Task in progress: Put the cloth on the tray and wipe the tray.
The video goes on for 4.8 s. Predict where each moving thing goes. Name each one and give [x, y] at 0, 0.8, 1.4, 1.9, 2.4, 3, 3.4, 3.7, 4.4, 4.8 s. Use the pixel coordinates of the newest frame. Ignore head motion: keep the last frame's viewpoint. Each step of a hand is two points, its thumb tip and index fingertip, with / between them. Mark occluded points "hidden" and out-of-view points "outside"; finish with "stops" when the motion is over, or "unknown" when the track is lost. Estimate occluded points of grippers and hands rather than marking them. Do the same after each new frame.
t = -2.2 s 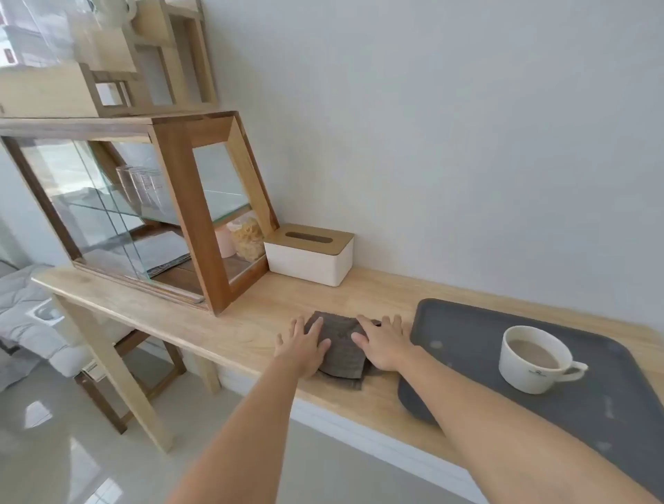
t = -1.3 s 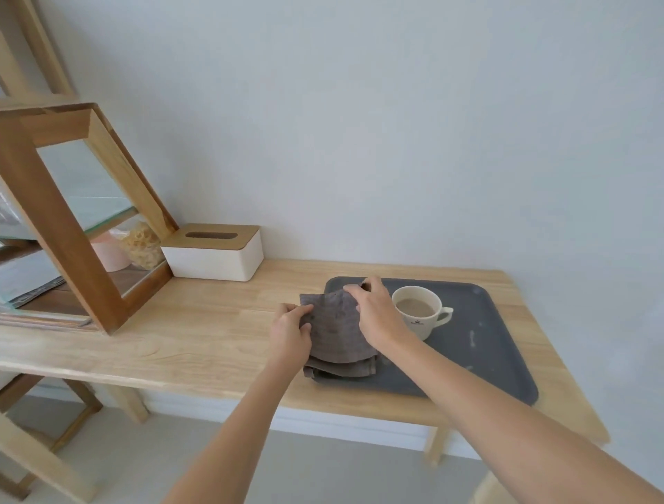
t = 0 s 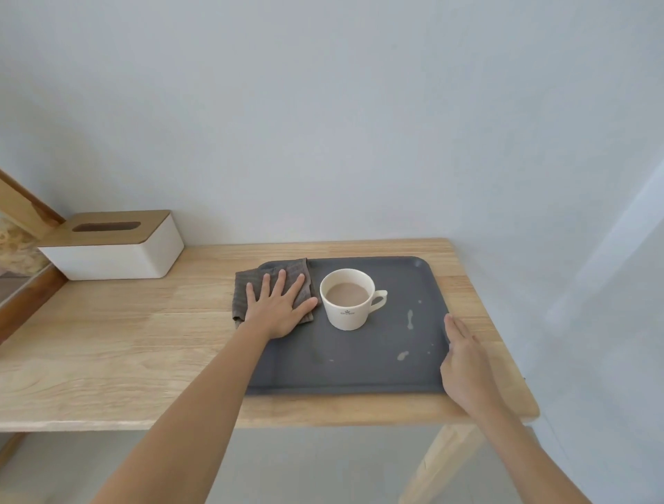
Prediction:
gray cloth: [272, 291] [278, 306] [278, 327] [288, 358] [305, 374] [310, 388] stops
white cup of coffee: [348, 299] [348, 299] [348, 299] [348, 299] [348, 299] [348, 299] [351, 301] [341, 287] [271, 271] [269, 272]
left hand: [315, 298]/[301, 274] [319, 313]/[303, 280] [289, 338]/[301, 323] [321, 384]/[301, 319] [343, 397]/[319, 338] [337, 315]/[302, 276] [364, 327]/[338, 293] [350, 313]/[328, 277] [275, 296]/[267, 262] [262, 309]/[243, 279]
right hand: [457, 349]/[451, 314] [459, 352]/[454, 314] [458, 352]/[452, 315] [456, 353]/[452, 314] [456, 353]/[452, 313] [424, 308]/[423, 275] [372, 324]/[367, 290] [355, 308]/[354, 277] [283, 291]/[288, 264] [277, 316]/[291, 277]

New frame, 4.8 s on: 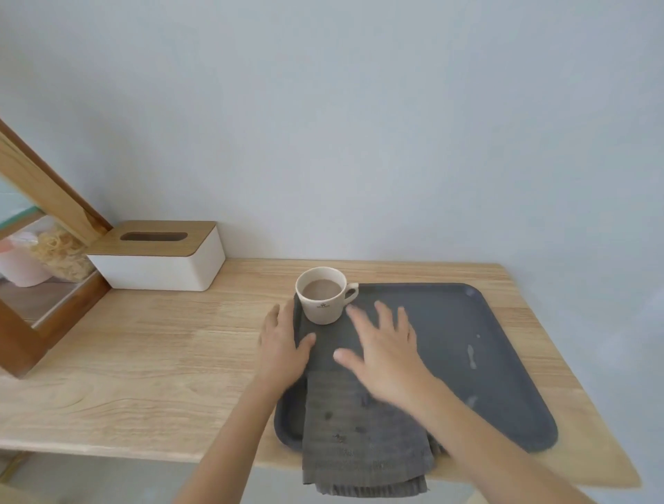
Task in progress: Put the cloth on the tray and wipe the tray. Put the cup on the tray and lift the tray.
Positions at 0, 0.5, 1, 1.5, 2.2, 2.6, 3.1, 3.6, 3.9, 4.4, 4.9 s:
gray cloth: [363, 426] [419, 420] [466, 385] [469, 376] [437, 332] [491, 399] [494, 399] [343, 357] [216, 378] [204, 390] [204, 390]
left hand: [313, 334]/[293, 299] [316, 360]/[298, 337] [340, 364]/[301, 334] [340, 364]/[301, 333] [341, 365]/[303, 333] [341, 365]/[301, 335] [430, 350]/[406, 322] [311, 327]/[316, 318] [191, 334]/[191, 348] [206, 329]/[185, 307] [324, 326]/[311, 289]
right hand: [336, 345]/[349, 302] [411, 390]/[406, 359] [414, 387]/[418, 343] [431, 366]/[420, 340] [395, 322]/[394, 303] [450, 396]/[434, 364] [489, 348]/[493, 339] [357, 286]/[366, 291] [244, 325]/[258, 309] [257, 327]/[262, 303] [336, 323]/[342, 280]

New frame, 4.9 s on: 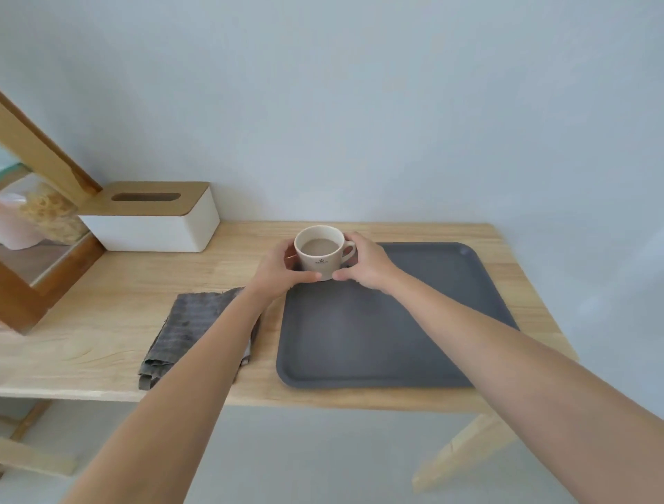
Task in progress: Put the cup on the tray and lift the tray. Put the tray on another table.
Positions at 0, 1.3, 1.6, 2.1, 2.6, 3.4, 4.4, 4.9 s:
dark gray tray: [394, 312] [394, 312] [394, 312] [403, 320] [424, 319] [658, 377] hidden outside
white cup of coffee: [320, 251] [399, 284] outside stops
left hand: [322, 280]/[307, 247] [398, 311]/[378, 273] [336, 297]/[321, 276] [297, 298]/[289, 283] [317, 289]/[307, 271] [511, 269]/[509, 257] outside outside
right hand: [333, 278]/[338, 238] [413, 312]/[416, 275] [472, 305]/[468, 286] [500, 303]/[489, 286] [526, 304]/[522, 284] outside unknown

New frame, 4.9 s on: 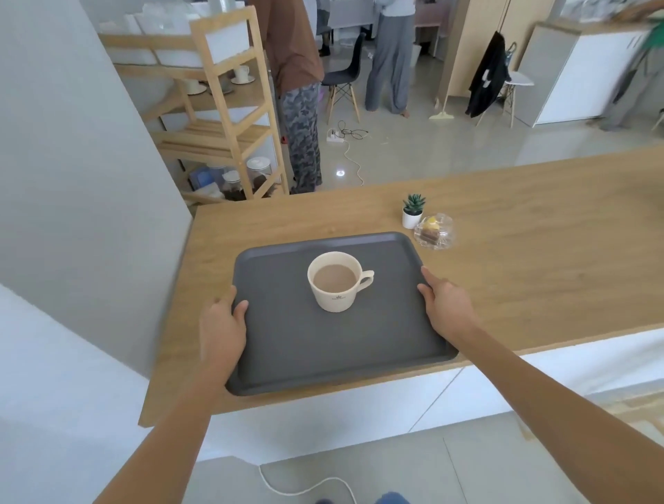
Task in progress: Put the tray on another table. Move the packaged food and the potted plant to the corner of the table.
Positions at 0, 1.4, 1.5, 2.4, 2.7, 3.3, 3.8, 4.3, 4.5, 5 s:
dark gray tray: [334, 310] [337, 279] stops
white cup of coffee: [335, 282] [335, 282] [335, 282] [335, 282] [335, 282] [333, 271] [336, 255] stops
plastic-wrapped food: [434, 231] [434, 231] [434, 231] [434, 231] [434, 231] [434, 231] [434, 231] [437, 232] [439, 233] [446, 224]
left hand: [241, 302]/[232, 288] [267, 274]/[258, 265] [267, 274]/[258, 265] [267, 274]/[258, 264] [317, 268]/[321, 256] [318, 265]/[316, 255] [423, 220]/[417, 219] [438, 224]/[427, 214] [441, 228]/[430, 216] [450, 217]/[436, 207]
right hand: [424, 284]/[425, 266] [403, 260]/[406, 250] [404, 260]/[406, 249] [404, 266]/[408, 250] [366, 257]/[359, 249] [364, 254]/[359, 247] [464, 225]/[461, 227] [448, 224]/[453, 219] [447, 226]/[453, 219] [456, 215]/[460, 209]

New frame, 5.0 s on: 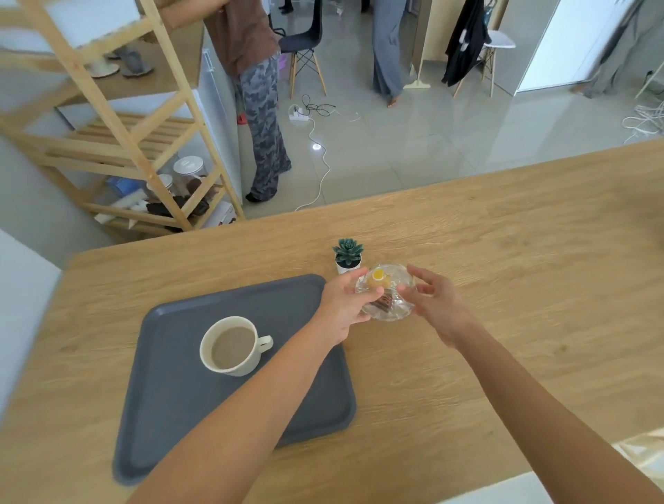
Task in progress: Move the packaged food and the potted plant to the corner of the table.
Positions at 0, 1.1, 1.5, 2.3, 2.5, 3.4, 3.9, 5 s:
plastic-wrapped food: [385, 292] [87, 278] [85, 272] stops
small succulent in white pot: [348, 256] [348, 256] [348, 256] [348, 256] [348, 256] [165, 246] [53, 307] outside
left hand: [386, 290]/[371, 267] [73, 274]/[69, 266] [72, 266]/[66, 259] [296, 228]/[296, 219] [331, 244]/[329, 236] [145, 237]/[152, 226] [30, 307]/[43, 294] [178, 448]/[163, 416]
right hand: [395, 286]/[405, 268] [79, 268]/[100, 252] [75, 260]/[97, 247] [324, 209]/[325, 198] [367, 245]/[369, 235] [173, 234]/[167, 224] [58, 296]/[65, 289] [270, 368]/[282, 337]

